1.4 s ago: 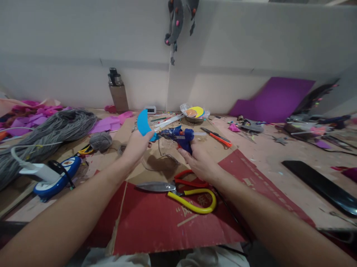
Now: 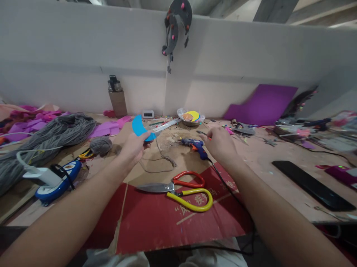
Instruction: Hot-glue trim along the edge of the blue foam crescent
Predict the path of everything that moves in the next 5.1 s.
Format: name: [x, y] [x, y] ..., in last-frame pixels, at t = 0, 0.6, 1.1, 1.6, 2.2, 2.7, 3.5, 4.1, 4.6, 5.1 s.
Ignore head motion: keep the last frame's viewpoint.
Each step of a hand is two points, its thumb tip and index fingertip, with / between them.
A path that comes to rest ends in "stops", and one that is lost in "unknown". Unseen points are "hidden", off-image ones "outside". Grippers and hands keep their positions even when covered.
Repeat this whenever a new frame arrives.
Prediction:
blue foam crescent: [138, 128] [137, 129] [145, 129] [154, 131] [154, 133] [154, 158] [155, 147] [113, 125] [99, 115] [142, 137]
blue hot glue gun: [196, 145] [196, 145] [196, 145] [196, 145] [196, 145] [196, 145] [196, 145] [196, 145] [196, 145] [187, 137]
gray yarn strand: [162, 156] [160, 144] [164, 155] [173, 157] [172, 158] [174, 157] [169, 156] [129, 155] [121, 153] [148, 162]
left hand: [152, 132]/[148, 134] [152, 133]/[147, 134] [158, 136]/[158, 136] [166, 139]/[166, 140] [166, 145]/[165, 144] [161, 134]/[164, 141] [167, 146]/[162, 145] [116, 112]/[114, 115] [103, 103]/[100, 108] [150, 126]/[146, 129]
right hand: [197, 135]/[203, 138] [164, 142]/[164, 144] [163, 138]/[166, 143] [166, 137]/[168, 142] [168, 136]/[170, 143] [168, 139]/[171, 144] [165, 142]/[170, 144] [166, 157]/[161, 160] [189, 160]/[184, 157] [189, 143]/[190, 146]

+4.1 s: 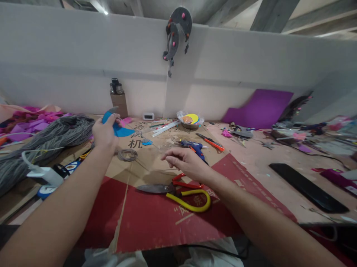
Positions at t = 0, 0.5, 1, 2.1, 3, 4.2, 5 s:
blue foam crescent: [115, 126] [103, 117] [143, 139] [142, 137] [143, 137] [143, 137] [141, 133]
blue hot glue gun: [194, 147] [194, 147] [186, 139] [177, 129] [177, 131] [184, 128] [190, 137]
gray yarn strand: [129, 156] [123, 154] [149, 163] [147, 161] [146, 162] [149, 164] [163, 161]
left hand: [118, 114]/[116, 117] [107, 105]/[103, 110] [151, 128]/[147, 131] [150, 135]/[146, 139] [153, 136]/[148, 138] [154, 135]/[150, 136] [146, 133]/[144, 134]
right hand: [166, 158]/[162, 161] [188, 161]/[183, 159] [188, 145]/[190, 148] [176, 146]/[173, 143] [176, 146]/[174, 144] [182, 143]/[185, 142] [154, 139]/[157, 136]

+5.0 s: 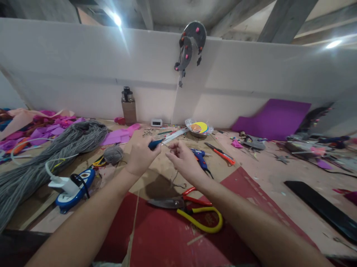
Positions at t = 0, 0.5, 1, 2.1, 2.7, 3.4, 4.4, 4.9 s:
blue foam crescent: [153, 145] [158, 153] [160, 153] [167, 138] [162, 138] [148, 134] hidden [132, 129]
gray yarn strand: [176, 175] [179, 169] [180, 169] [179, 167] [179, 167] [179, 168] hidden [146, 168]
left hand: [158, 145]/[156, 145] [170, 156]/[166, 153] [173, 157]/[166, 158] [162, 139]/[163, 142] [175, 152]/[172, 150] [155, 141]/[151, 142] unknown
right hand: [167, 152]/[169, 149] [174, 144]/[174, 148] [176, 143]/[176, 148] [177, 146]/[178, 150] [173, 150]/[176, 153] [175, 147]/[173, 151] [204, 186]/[195, 166] [198, 170]/[199, 163]

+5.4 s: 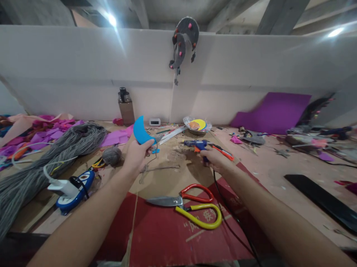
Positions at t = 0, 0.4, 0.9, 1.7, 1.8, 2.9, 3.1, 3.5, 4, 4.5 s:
blue foam crescent: [140, 132] [141, 134] [144, 136] [146, 135] [146, 135] [147, 135] [146, 135] [148, 136] [143, 134] [140, 132]
blue hot glue gun: [199, 146] [187, 138] [180, 149] [181, 149] [180, 149] [182, 149] [181, 149] [189, 140] [197, 151] [197, 151]
gray yarn strand: [147, 168] [151, 166] [152, 168] [154, 169] [153, 169] [154, 169] [153, 169] [157, 167] [152, 169] [161, 149]
left hand: [156, 140]/[151, 142] [156, 142]/[150, 143] [157, 144]/[153, 144] [160, 145]/[156, 145] [160, 145]/[156, 145] [160, 145]/[156, 145] [159, 145]/[155, 145] [161, 146]/[158, 145] [160, 142]/[154, 141] [156, 141]/[152, 142]
right hand: [197, 153]/[199, 151] [183, 148]/[180, 144] [179, 159]/[177, 149] [180, 159]/[179, 150] [180, 159]/[179, 149] [180, 159]/[179, 149] [180, 159]/[179, 150] [187, 150]/[187, 144] [202, 144]/[206, 145] [162, 149]/[166, 148]

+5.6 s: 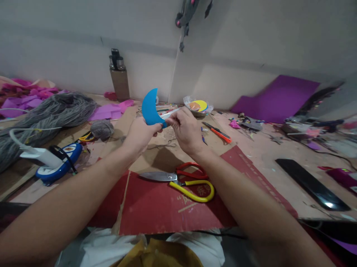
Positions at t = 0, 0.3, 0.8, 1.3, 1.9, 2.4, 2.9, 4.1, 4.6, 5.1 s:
blue foam crescent: [150, 109] [153, 110] [156, 112] [158, 112] [155, 124] [151, 134] [153, 133] [137, 116] [138, 117] [144, 117]
blue hot glue gun: [204, 139] [204, 139] [204, 139] [204, 139] [204, 139] [204, 139] [204, 139] [204, 139] [204, 139] [197, 127]
gray yarn strand: [165, 144] [169, 146] [171, 146] [171, 144] [170, 145] [171, 145] [169, 145] [154, 143] [155, 142] [156, 145]
left hand: [163, 126]/[161, 126] [164, 128]/[163, 128] [168, 130]/[165, 129] [170, 131]/[167, 130] [169, 130]/[169, 129] [158, 108]/[166, 121] [171, 136]/[168, 131] [150, 111]/[142, 108] [152, 111]/[144, 108] [157, 114]/[152, 111]
right hand: [167, 117]/[169, 123] [168, 117]/[173, 123] [168, 118]/[174, 125] [168, 117]/[177, 125] [168, 120]/[175, 129] [167, 120]/[176, 125] [165, 124]/[174, 129] unknown

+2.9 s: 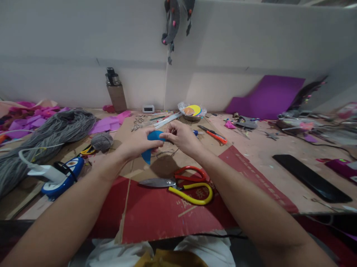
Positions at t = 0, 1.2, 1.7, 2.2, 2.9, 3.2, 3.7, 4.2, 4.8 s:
blue foam crescent: [150, 142] [134, 128] [134, 128] [140, 128] [138, 133] stops
blue hot glue gun: [196, 133] [196, 133] [196, 133] [188, 132] [181, 125] [177, 131] stops
gray yarn strand: [166, 152] [151, 151] [152, 150] [154, 153] stops
left hand: [167, 143]/[163, 139] [145, 122]/[138, 120] [146, 122]/[140, 119] [152, 124]/[147, 122] [150, 132]/[144, 130] [150, 132]/[144, 130] [148, 132]/[145, 132] stops

